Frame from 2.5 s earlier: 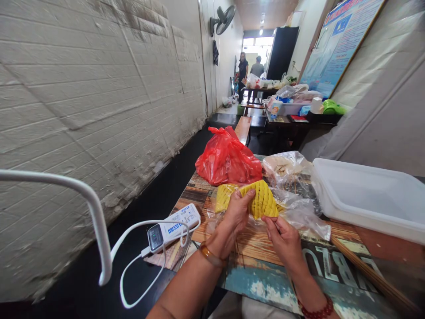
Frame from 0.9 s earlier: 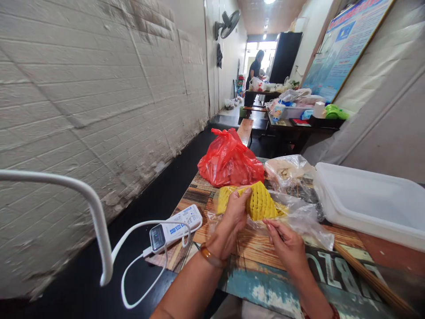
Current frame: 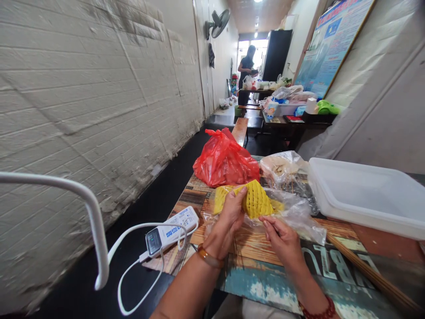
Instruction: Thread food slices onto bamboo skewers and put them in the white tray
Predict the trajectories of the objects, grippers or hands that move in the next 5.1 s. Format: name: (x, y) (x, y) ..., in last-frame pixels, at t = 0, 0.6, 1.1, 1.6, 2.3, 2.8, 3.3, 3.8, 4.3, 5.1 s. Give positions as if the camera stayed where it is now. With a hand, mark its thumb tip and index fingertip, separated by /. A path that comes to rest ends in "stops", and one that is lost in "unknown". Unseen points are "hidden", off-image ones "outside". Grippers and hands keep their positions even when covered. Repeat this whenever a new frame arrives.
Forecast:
yellow scored food slice: (256, 198) (256, 199) (258, 199) (259, 200) (251, 196) (254, 197) (254, 198) (257, 196) (257, 190) (262, 205)
single bamboo skewer: (264, 225) (263, 227) (263, 226) (261, 226) (259, 226) (261, 227) (263, 227) (270, 224) (290, 232) (300, 301)
left hand: (250, 188)/(253, 187) (251, 189)/(254, 186) (252, 190)/(257, 188) (255, 192)/(256, 189) (248, 188)/(248, 183) (251, 190)/(251, 187) (252, 190)/(251, 187) (252, 189)/(257, 188) (246, 192)/(242, 183) (213, 205)/(214, 208)

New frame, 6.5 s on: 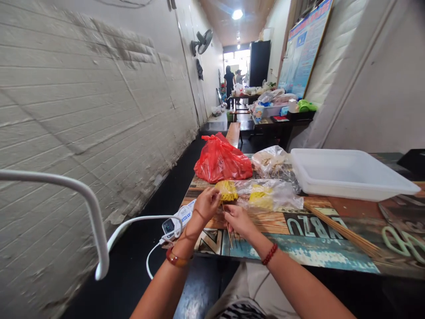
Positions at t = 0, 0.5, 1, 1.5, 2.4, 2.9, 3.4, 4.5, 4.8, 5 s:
bundle of bamboo skewers: (341, 229) (341, 229) (341, 229) (340, 226) (323, 230) (326, 217) (330, 222) (335, 213) (398, 199) (337, 215)
single bamboo skewer: hidden hidden hidden hidden hidden hidden hidden (286, 259) (267, 261) (258, 245)
left hand: (220, 194)/(221, 194) (255, 209)/(257, 203) (265, 218)/(264, 222) (287, 229)/(290, 229) (270, 211)/(268, 217) (286, 233)/(285, 237) (296, 258)/(297, 258) (275, 272)/(276, 273) (256, 272)/(256, 271) (255, 260)/(253, 260)
right hand: (222, 213)/(219, 212) (275, 209)/(269, 205) (316, 213)/(312, 205) (322, 212)/(322, 209) (308, 230)/(301, 214) (328, 204)/(321, 203) (333, 209)/(329, 208) (338, 200)/(338, 201) (385, 194)/(383, 189) (325, 217)/(324, 208)

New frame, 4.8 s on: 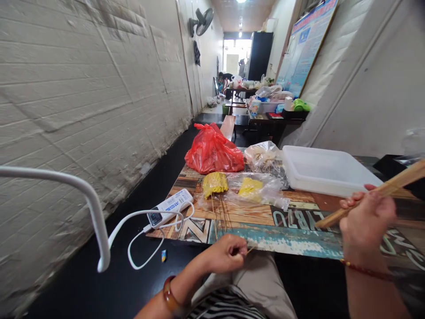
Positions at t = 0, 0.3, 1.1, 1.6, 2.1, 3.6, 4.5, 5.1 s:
yellow scored food slice: (251, 188) (251, 188) (251, 188) (251, 188) (250, 186) (252, 187) (249, 180) (245, 178)
bundle of bamboo skewers: (372, 195) (318, 209) (329, 223) stops
single bamboo skewer: (251, 249) (244, 235) (281, 203) (259, 204) (266, 198) (271, 186) (269, 183) (279, 187)
left hand: (240, 260)/(240, 259) (240, 248)/(238, 248) (254, 252)/(256, 253) (238, 200)/(243, 201) (245, 194)/(246, 197) (249, 191)/(247, 187) (249, 179)/(248, 174) (242, 175)/(244, 170)
right hand: (362, 190)/(361, 185) (307, 210)/(306, 202) (277, 204)/(272, 196) (261, 214)/(255, 198) (261, 189)/(258, 181) (270, 185)/(264, 179) (269, 184)/(264, 179) (281, 198)/(278, 190)

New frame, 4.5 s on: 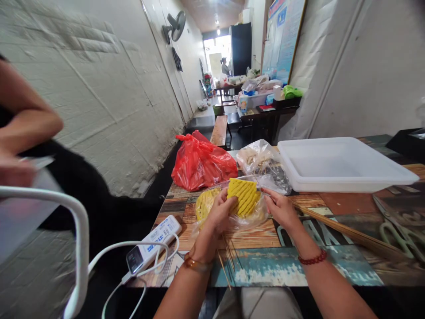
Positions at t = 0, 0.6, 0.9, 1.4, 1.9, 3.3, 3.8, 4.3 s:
yellow scored food slice: (242, 196) (235, 193) (238, 194) (235, 188) (236, 198) (237, 199) (235, 200) (232, 201)
single bamboo skewer: (267, 195) (279, 201) (268, 204) (265, 200) (268, 215) (303, 219) (285, 235) hidden
left hand: (240, 197)/(240, 189) (232, 193)/(234, 185) (235, 194)/(239, 189) (234, 192)/(236, 189) (239, 198)/(237, 195) (239, 199)/(237, 192) unknown
right hand: (267, 197)/(261, 189) (283, 217)/(278, 205) (266, 206)/(261, 200) (266, 204)/(261, 202) (268, 218)/(263, 200) (317, 209)/(318, 216) (293, 248)/(283, 237) (337, 312)/(317, 295)

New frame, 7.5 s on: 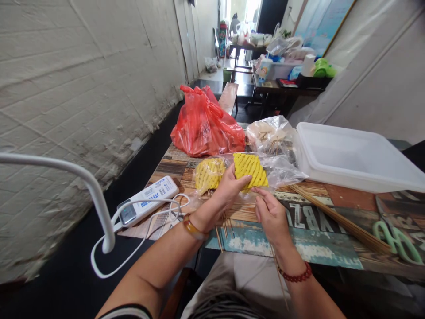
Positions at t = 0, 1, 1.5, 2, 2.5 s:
left hand: (254, 177)/(249, 164) (261, 185)/(254, 166) stops
right hand: (256, 197)/(252, 191) (260, 198)/(255, 199) (261, 197)/(257, 198) (261, 199)/(256, 199) (261, 200)/(254, 195)

